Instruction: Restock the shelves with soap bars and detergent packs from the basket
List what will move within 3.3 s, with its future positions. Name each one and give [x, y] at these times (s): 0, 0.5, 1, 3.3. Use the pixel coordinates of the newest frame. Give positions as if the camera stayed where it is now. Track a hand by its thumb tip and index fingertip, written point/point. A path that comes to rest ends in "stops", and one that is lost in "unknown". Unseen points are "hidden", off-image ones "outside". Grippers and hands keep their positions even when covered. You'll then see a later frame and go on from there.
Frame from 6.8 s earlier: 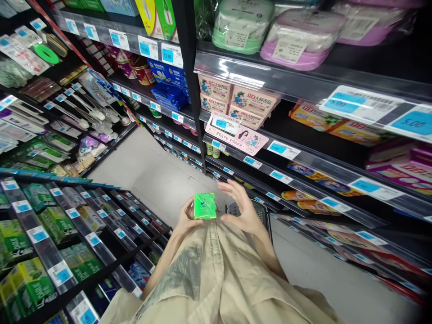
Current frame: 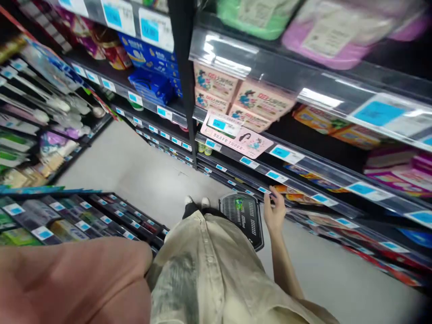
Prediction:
right hand: [268, 196]/[271, 189] [259, 211]/[257, 205] [230, 242]/[229, 234] [224, 258]/[230, 265]

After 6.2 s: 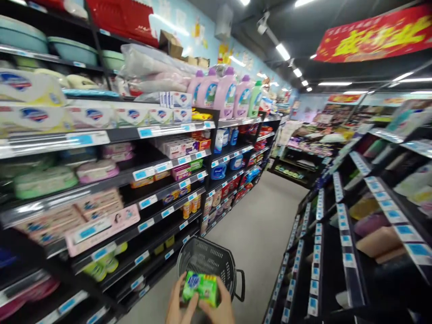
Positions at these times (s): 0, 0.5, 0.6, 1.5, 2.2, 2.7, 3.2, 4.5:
green wrapped soap bar: [200, 288] outside outside [187, 316] outside outside outside outside
left hand: [193, 288]/[187, 274] outside/[173, 311] outside outside outside outside outside/[168, 321] unknown
right hand: [200, 296]/[208, 278] outside/[199, 304] outside/[195, 299] outside/[189, 311] outside/[185, 311] outside/[188, 316] outside/[197, 316] outside

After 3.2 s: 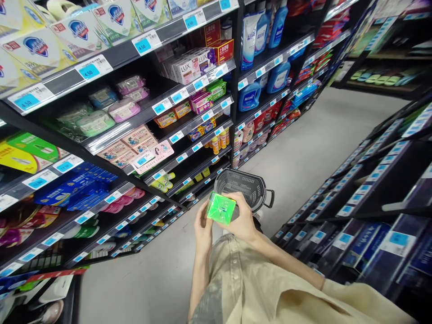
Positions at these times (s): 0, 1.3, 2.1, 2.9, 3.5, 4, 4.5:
green wrapped soap bar: [221, 209] [213, 225] [212, 209] stops
right hand: [214, 217]/[223, 196] [222, 234]/[217, 233] [213, 221]/[219, 200] [212, 223]/[216, 203] stops

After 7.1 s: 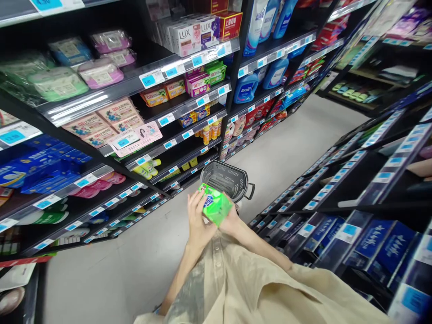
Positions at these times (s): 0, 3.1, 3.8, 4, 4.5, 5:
green wrapped soap bar: [215, 204] [198, 215] [203, 205] stops
right hand: [214, 198]/[198, 196] [203, 235]/[200, 199] [203, 203]/[207, 187] stops

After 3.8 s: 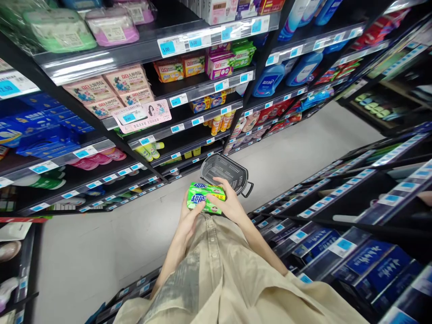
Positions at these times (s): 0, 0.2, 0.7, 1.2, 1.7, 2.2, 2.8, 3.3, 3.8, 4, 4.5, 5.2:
green wrapped soap bar: [206, 198] [207, 197] [207, 198] [206, 199] [197, 196] [210, 202] [220, 199] [229, 198] [217, 197] [206, 190] [216, 203] [203, 202]
left hand: [204, 200]/[197, 188] [206, 201]/[196, 186] [206, 201]/[196, 188] [210, 204]/[195, 187] [208, 202]/[188, 187] [208, 208]/[205, 193] [216, 207]/[205, 191] [214, 209]/[202, 189] [212, 209]/[199, 192] [209, 203]/[188, 192] [217, 223]/[199, 182] [210, 212]/[190, 194]
right hand: [207, 196]/[212, 180] [209, 193]/[213, 180] [208, 193]/[212, 181] [207, 195]/[210, 182] [211, 186]/[205, 184] [212, 185]/[204, 190] [225, 186]/[207, 186] [219, 188]/[209, 186] [222, 184]/[204, 189] [222, 187]/[200, 192] unknown

